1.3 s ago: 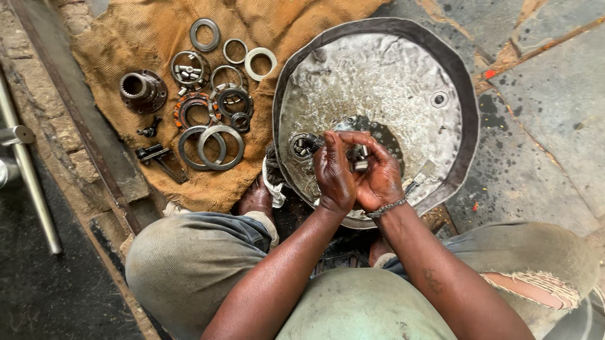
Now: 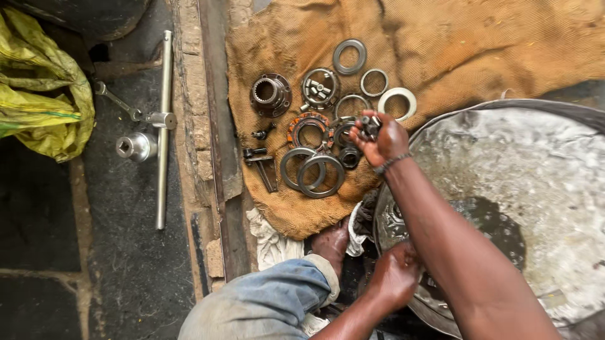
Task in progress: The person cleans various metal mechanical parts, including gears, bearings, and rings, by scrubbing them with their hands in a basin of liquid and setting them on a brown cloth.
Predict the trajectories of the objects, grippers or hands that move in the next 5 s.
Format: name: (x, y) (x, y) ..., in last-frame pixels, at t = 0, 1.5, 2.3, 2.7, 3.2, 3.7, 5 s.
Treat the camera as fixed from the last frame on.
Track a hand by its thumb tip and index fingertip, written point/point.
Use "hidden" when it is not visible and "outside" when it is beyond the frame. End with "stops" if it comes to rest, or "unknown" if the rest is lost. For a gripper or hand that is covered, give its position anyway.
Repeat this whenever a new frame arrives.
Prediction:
splined pinion gear shaft: hidden (449, 257) (494, 208) (451, 252) stops
handful of steel bearing rollers: hidden (436, 280) (436, 280) (438, 279) (416, 289) (411, 299) (407, 271)
left hand: (421, 262)/(424, 258) (409, 247)/(407, 240) (402, 253)/(397, 246) (407, 257)/(400, 250) (408, 257)/(405, 253) (406, 255)/(404, 254) (404, 235)/(409, 245)
right hand: (380, 114)/(367, 114) (470, 267)/(482, 283) (515, 228)/(515, 225) (425, 281)/(435, 266) (414, 298)/(417, 284) (416, 317)/(409, 298) (439, 294)/(441, 270)

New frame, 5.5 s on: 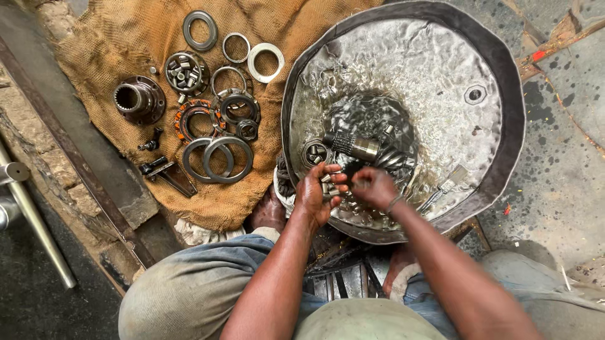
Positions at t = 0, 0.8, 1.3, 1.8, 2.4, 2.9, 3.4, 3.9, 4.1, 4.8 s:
handful of steel bearing rollers: (329, 187) (326, 190) (329, 191) (332, 185) (374, 216) (385, 253) (392, 241) (405, 232) (392, 239) (395, 240)
left hand: (318, 163)/(337, 168) (323, 168)/(325, 179) (324, 169)/(330, 185) (322, 159)/(344, 167) (369, 158)/(388, 151) (364, 180)/(401, 185) (356, 190)/(406, 185) (367, 192)/(414, 185) (345, 179)/(410, 179) (350, 180)/(413, 179)
right hand: (351, 191)/(355, 185) (383, 123)/(384, 114) (375, 116)/(377, 113) (396, 118)/(394, 110) (370, 169)/(375, 162) (390, 212)/(396, 181) (393, 198)/(391, 190) (400, 166)/(392, 161) (390, 190)/(388, 187) (397, 193)/(394, 187)

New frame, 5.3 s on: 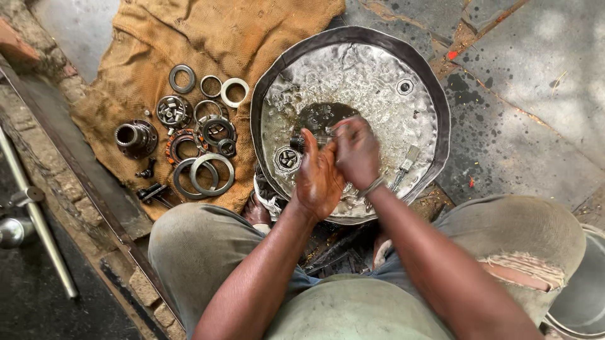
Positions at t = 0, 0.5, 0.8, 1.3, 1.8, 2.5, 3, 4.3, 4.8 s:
handful of steel bearing rollers: (334, 153) (335, 145) (343, 149) (325, 151) (337, 143) (342, 159) (323, 152) (315, 154) (333, 153)
left hand: (298, 132)/(351, 131) (297, 139)/(351, 136) (306, 140)/(350, 139) (291, 135)/(346, 139) (305, 126)/(336, 123) (338, 143)/(344, 146) (314, 125)/(322, 138) (298, 137)/(314, 138) (316, 135)/(329, 136)
right hand: (333, 125)/(330, 127) (341, 128)/(336, 127) (342, 128)/(339, 128) (332, 140)/(329, 135) (375, 105)/(369, 104) (337, 122)/(338, 129) (366, 150)/(360, 154) (340, 192)/(344, 190) (375, 128)/(369, 126)

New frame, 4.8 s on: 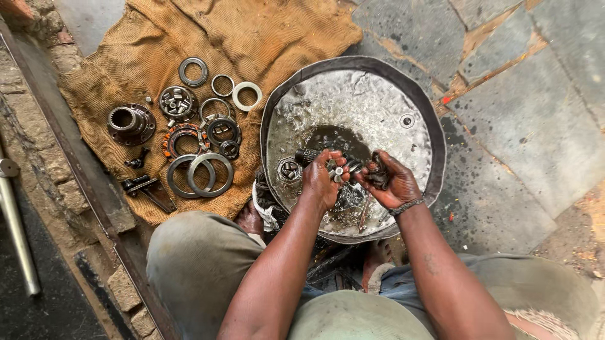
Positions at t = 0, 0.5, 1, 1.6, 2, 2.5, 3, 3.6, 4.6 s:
handful of steel bearing rollers: (338, 172) (342, 169) (345, 167) (351, 177) (357, 173) (362, 169) (361, 168) (359, 171) (352, 172)
left hand: (325, 151)/(337, 155) (337, 153)/(345, 155) (325, 143)/(339, 153) (329, 147)/(346, 157) (351, 157)/(350, 156) (355, 170)/(359, 158) (361, 178)/(359, 162) (351, 170)/(349, 162) (338, 151)/(347, 155)
right hand: (384, 156)/(378, 153) (340, 141)/(340, 142) (379, 154)/(367, 164) (357, 161)/(346, 156) (362, 155)/(351, 150) (369, 152)/(362, 148) (374, 154)/(361, 155) (363, 159)/(355, 155) (361, 159)/(358, 158)

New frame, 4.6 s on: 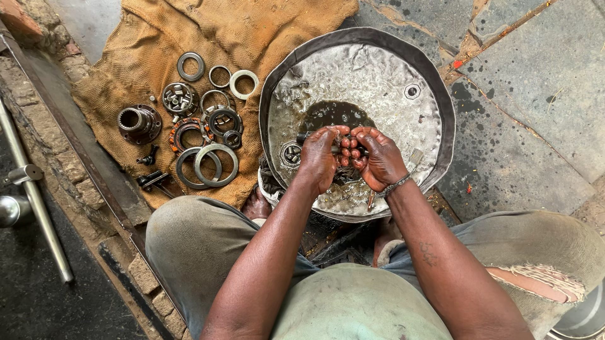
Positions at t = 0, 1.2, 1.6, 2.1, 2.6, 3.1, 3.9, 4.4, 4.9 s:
handful of steel bearing rollers: (351, 149) (356, 144) (357, 150) (350, 147) (347, 150) (339, 150) (333, 147) (353, 154) (350, 149)
left hand: (333, 129)/(344, 133) (350, 147)/(350, 141) (347, 148)/(349, 143) (349, 145)/(344, 137) (347, 139)/(342, 141) (329, 137)/(337, 138) (320, 128)/(332, 131) (323, 122)/(341, 128) (297, 134)/(310, 140)
right hand: (358, 135)/(355, 135) (364, 133)/(352, 133) (371, 132)/(356, 135) (370, 129)/(343, 127) (356, 150)/(344, 129) (351, 145)/(347, 137) (370, 133)/(362, 143) (362, 138)/(355, 138) (338, 153)/(339, 148)

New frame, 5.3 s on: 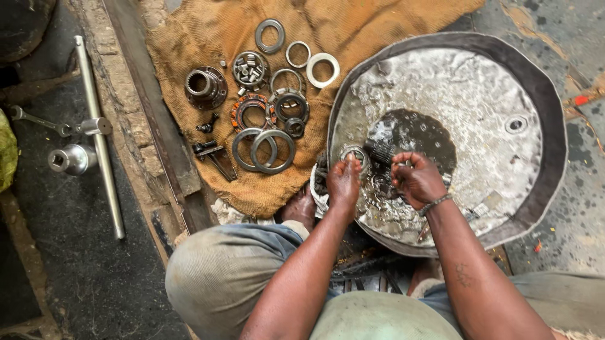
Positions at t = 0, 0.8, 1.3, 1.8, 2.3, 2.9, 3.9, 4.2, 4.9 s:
handful of steel bearing rollers: (405, 168) (347, 120) (327, 117) (323, 118) (290, 99) (251, 78) stops
left hand: (352, 159)/(358, 167) (352, 163)/(353, 165) (346, 164)/(345, 163) (353, 171)/(349, 166) (360, 170)/(356, 164) (366, 169)/(363, 168) (355, 178)/(353, 175) (347, 180)/(347, 180) (343, 181)/(347, 183)
right hand: (393, 170)/(396, 160) (349, 93)/(338, 93) (337, 83)/(311, 86) (321, 91)/(318, 97) (293, 63)/(288, 77) (427, 150)/(423, 152) (374, 178)/(367, 165) (355, 181)/(345, 163) (363, 180)/(349, 168)

